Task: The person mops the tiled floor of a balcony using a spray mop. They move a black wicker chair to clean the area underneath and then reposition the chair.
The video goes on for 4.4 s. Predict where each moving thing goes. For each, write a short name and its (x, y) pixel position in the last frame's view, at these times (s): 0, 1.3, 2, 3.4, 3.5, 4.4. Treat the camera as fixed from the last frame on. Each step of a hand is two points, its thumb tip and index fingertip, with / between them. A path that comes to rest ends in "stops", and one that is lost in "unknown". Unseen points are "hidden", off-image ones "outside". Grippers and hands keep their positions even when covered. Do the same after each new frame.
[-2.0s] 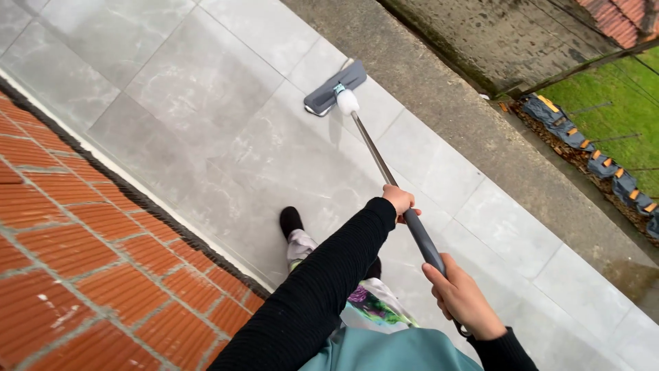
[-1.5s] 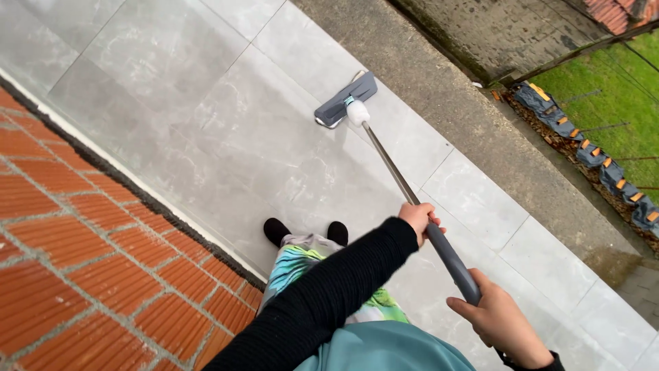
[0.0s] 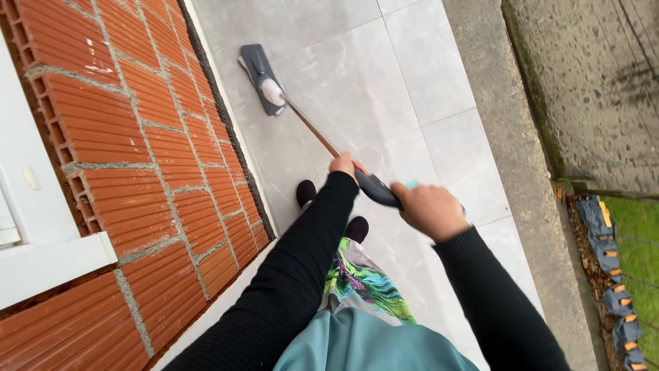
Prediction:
gray spray mop with metal pole: (318, 135) (213, 21) (288, 143) (290, 184) (286, 188) (298, 231)
left hand: (359, 152)/(364, 159) (251, 54)/(237, 56) (337, 166)/(325, 160) (338, 200)/(325, 195) (334, 213)/(319, 206) (346, 259)/(333, 248)
right hand: (407, 210)/(398, 191) (258, 59)/(253, 54) (394, 207)/(372, 192) (354, 246)/(354, 237) (344, 258)/(346, 246) (341, 332)/(346, 322)

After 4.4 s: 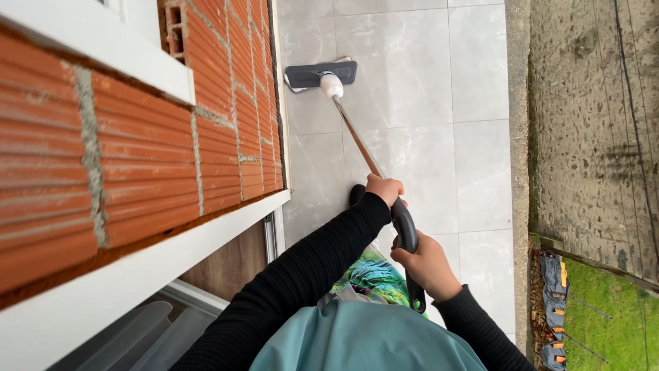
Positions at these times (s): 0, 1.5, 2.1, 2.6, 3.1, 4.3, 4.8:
gray spray mop with metal pole: (366, 153) outside outside outside (382, 2) (366, 168) (390, 258)
left hand: (403, 193)/(387, 185) outside outside outside (413, 50)/(398, 56) (391, 192)/(361, 175) (405, 270)/(383, 250)
right hand: (392, 255)/(395, 249) outside outside outside (453, 68)/(459, 96) (440, 289)/(435, 303) outside

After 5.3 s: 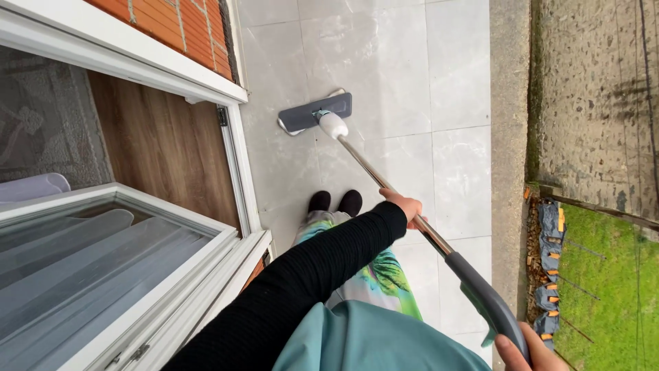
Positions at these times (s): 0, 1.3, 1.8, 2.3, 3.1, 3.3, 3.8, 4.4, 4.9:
gray spray mop with metal pole: (378, 179) (371, 142) (378, 49) (414, 167) (455, 83) (462, 146) (468, 267) (433, 181) (408, 136)
left hand: (414, 207)/(381, 188) (417, 241)/(391, 205) (398, 118)/(385, 91) (435, 274)/(418, 244) (444, 145)/(436, 124) (453, 211)/(443, 183) (452, 321)/(448, 307) (423, 223)/(421, 218) (400, 176)/(396, 157)

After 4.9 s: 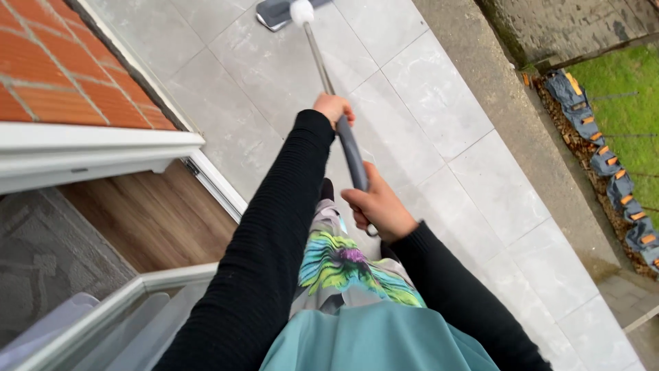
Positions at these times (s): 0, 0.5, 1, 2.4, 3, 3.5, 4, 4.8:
gray spray mop with metal pole: (324, 75) (433, 211) (445, 225) (332, 234) (307, 235) (417, 296) (466, 298) (327, 285)
left hand: (353, 121)/(341, 107) (450, 209)/(448, 203) (478, 228)/(461, 223) (371, 227)/(353, 221) (348, 227)/(336, 220) (450, 289)/(441, 278) (521, 308)/(473, 295) (371, 284)/(354, 278)
right hand: (346, 198)/(349, 169) outside/(539, 340) (594, 370)/(596, 343) (494, 367)/(477, 327) (420, 352)/(405, 323) outside unknown

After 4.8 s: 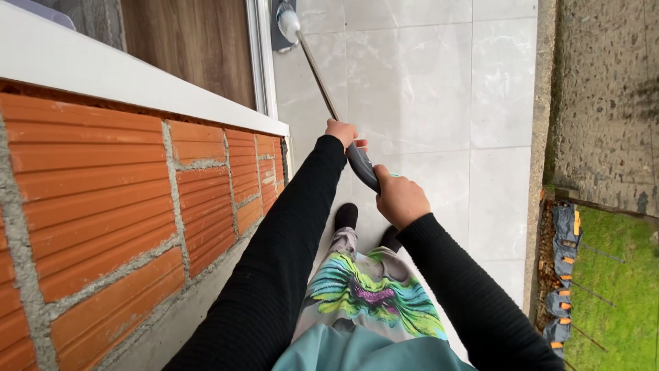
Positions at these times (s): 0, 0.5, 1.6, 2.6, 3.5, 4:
gray spray mop with metal pole: (325, 98) (422, 183) (427, 141) (491, 324) (474, 129) (495, 179)
left hand: (361, 141)/(346, 132) (438, 212)/(434, 204) (421, 177)/(419, 165) (491, 321)/(490, 320) (464, 187)/(454, 169) (496, 238)/(480, 210)
right hand: (383, 198)/(380, 178) outside/(502, 346) (443, 264)/(432, 264) outside (457, 215)/(463, 203) (492, 272)/(493, 272)

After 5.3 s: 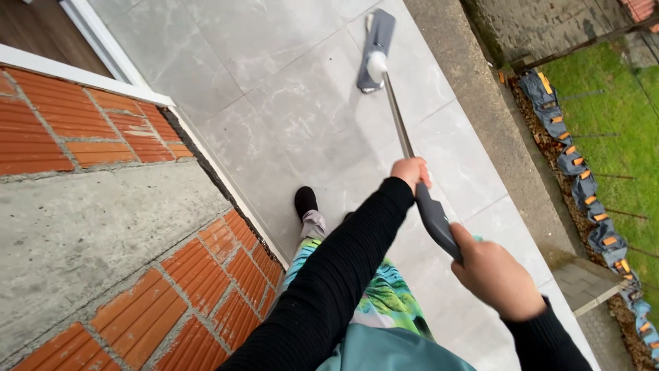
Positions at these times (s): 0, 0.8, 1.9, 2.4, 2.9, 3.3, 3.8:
gray spray mop with metal pole: (402, 133) (264, 132) (314, 194) (247, 186) (343, 243) (289, 207) (243, 150)
left hand: (426, 161)/(427, 168) (306, 149)/(299, 149) (346, 184)/(336, 184) (292, 196)/(284, 190) (385, 235)/(376, 236) (332, 206)/(318, 202) (296, 179)/(281, 168)
right hand: (458, 264)/(453, 233) (358, 191)/(338, 181) (462, 246)/(437, 235) (348, 250)/(331, 233) (572, 309)/(524, 272) (403, 305)/(388, 281) (289, 212)/(296, 202)

